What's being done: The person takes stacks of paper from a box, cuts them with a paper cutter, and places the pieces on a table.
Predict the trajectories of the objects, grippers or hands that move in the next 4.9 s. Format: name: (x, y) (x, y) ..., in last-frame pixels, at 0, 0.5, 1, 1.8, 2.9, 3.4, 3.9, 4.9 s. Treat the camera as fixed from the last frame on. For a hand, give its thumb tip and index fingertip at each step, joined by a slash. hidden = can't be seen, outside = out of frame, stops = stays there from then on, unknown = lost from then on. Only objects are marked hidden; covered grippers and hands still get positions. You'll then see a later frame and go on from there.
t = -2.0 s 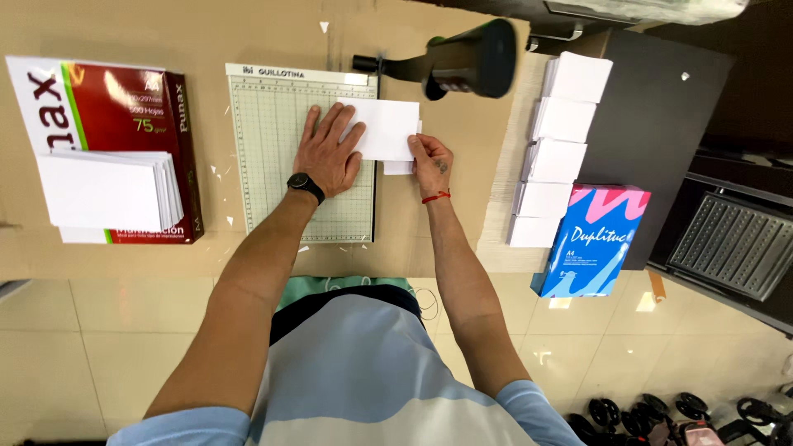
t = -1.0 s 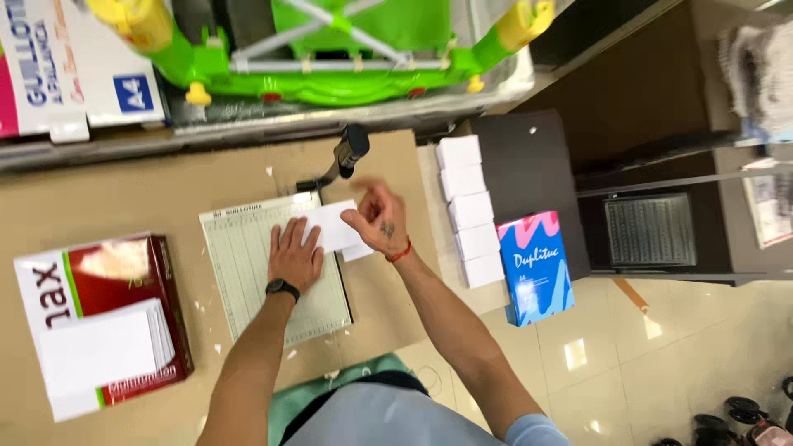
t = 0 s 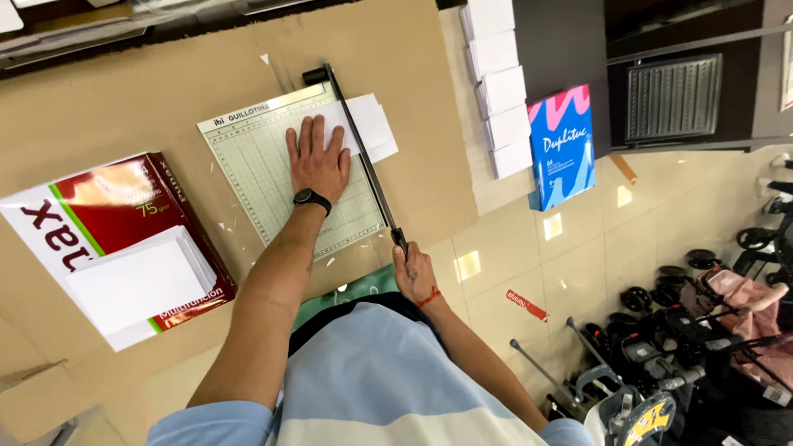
black paper cutter blade arm: (365, 161) (369, 167) (397, 82) outside stops
thin stack of white paper: (339, 126) (344, 125) (350, 124) (359, 121) stops
left hand: (348, 146)/(340, 125) (346, 146)/(339, 125) (347, 143)/(339, 122) (367, 144)/(357, 124) (313, 273)/(301, 258) (261, 311)/(252, 296) (255, 303)/(249, 288) (254, 307)/(246, 291)
right hand: (396, 245)/(403, 259) (396, 254)/(404, 254) (397, 163)/(414, 98) (371, 140)/(367, 140) (243, 271)/(246, 260) (192, 275)/(155, 248) (180, 281)/(137, 245) (182, 267)/(141, 239)

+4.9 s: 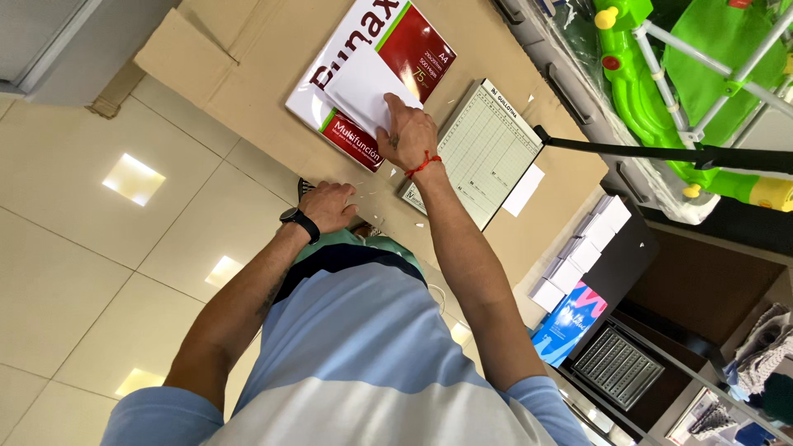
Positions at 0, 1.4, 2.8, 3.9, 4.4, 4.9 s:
thin stack of white paper: (369, 89) (459, 189) (469, 231) (503, 177) (505, 178) (527, 181)
left hand: (356, 206)/(353, 191) (437, 196)/(437, 172) (455, 226)/(448, 229) (500, 178)/(508, 166) (503, 182)/(511, 168) (508, 182)/(519, 167)
right hand: (378, 135)/(387, 96) (466, 202)/(469, 202) (485, 243)/(484, 243) (505, 193)/(503, 195) (506, 199)/(502, 202) (542, 198)/(535, 201)

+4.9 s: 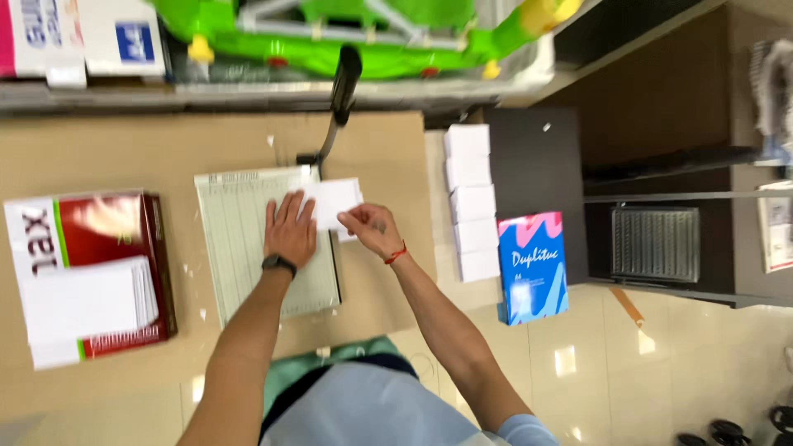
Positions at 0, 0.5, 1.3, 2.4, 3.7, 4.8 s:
black paper cutter blade arm: (339, 109) (342, 176) (338, 234) (344, 119) stops
left hand: (316, 219)/(314, 198) (319, 217)/(318, 196) (319, 219)/(321, 200) (325, 210)/(327, 193) (337, 257)/(329, 227) (213, 367)/(211, 349)
right hand: (340, 214)/(343, 218) (337, 178)/(357, 184) (340, 324)/(351, 330) (381, 196)/(353, 132) (371, 282)/(369, 282) (130, 318)/(132, 299)

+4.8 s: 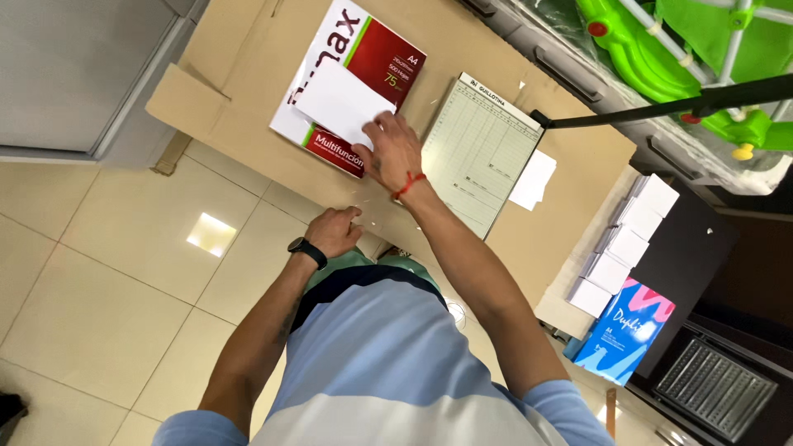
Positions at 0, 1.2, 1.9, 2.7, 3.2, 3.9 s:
left hand: (362, 227)/(360, 213) (340, 197)/(340, 185) (344, 224)/(342, 212) (335, 185)/(325, 165) (308, 139)/(300, 111) (307, 129)/(308, 107)
right hand: (357, 146)/(367, 133) (359, 148)/(361, 108) (363, 147)/(362, 109) (342, 124)/(360, 118) (339, 126)/(365, 131) (342, 123)/(370, 129)

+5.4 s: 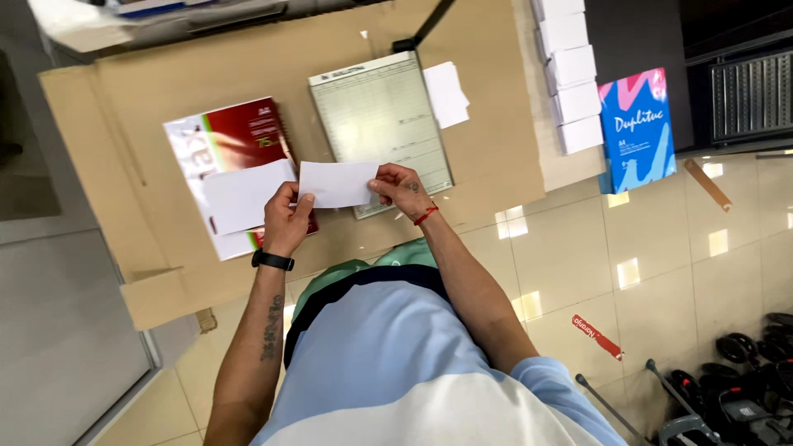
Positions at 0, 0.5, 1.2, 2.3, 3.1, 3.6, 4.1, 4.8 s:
black paper cutter blade arm: (434, 19) (434, 19) (434, 19) (434, 19) (434, 19) (434, 19) (434, 19) (434, 129)
thin stack of white paper: (338, 183) (419, 146) (416, 140) (420, 94) (419, 93) (420, 91) stops
left hand: (307, 194)/(310, 191) (388, 160)/(394, 149) (392, 157)/(398, 158) (407, 112)/(405, 96) (407, 111)/(405, 94) (410, 110)/(408, 93) (415, 103)/(413, 83) (413, 111)/(416, 91)
right hand: (369, 184)/(370, 173) (450, 139)/(447, 133) (445, 146)/(442, 143) (443, 104)/(444, 111) (443, 102)/(442, 109) (447, 114)/(446, 123) (452, 45)/(456, 38) (458, 212)/(468, 215)

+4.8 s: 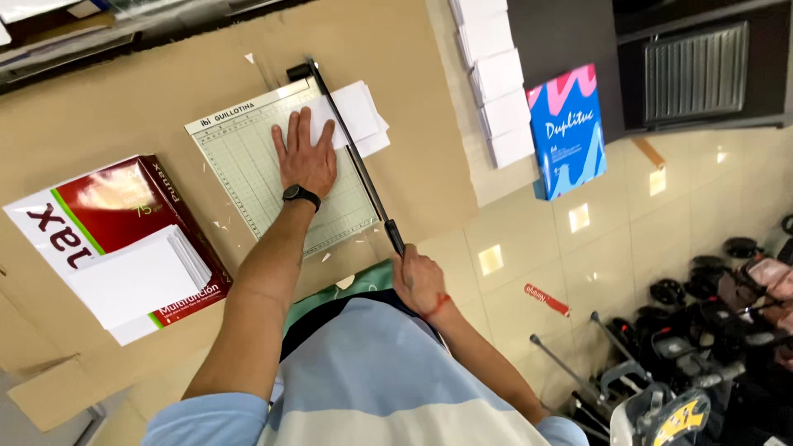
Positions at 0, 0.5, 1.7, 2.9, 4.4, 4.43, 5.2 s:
black paper cutter blade arm: (357, 161) (369, 169) (317, 31) stops
pile of cut white paper pieces: (369, 133) (369, 133) (369, 133) (437, 200) (298, 212) (298, 213) (305, 212)
left hand: (330, 143)/(331, 121) (333, 141)/(335, 119) (350, 145)/(346, 121) (412, 213)/(410, 179) (293, 209)/(285, 189) (293, 209)/(287, 190) (297, 205)/(300, 197)
right hand: (390, 258)/(402, 255) (393, 271)/(403, 258) (352, 141)/(352, 149) (433, 226)/(429, 230) (316, 198)/(309, 189) stops

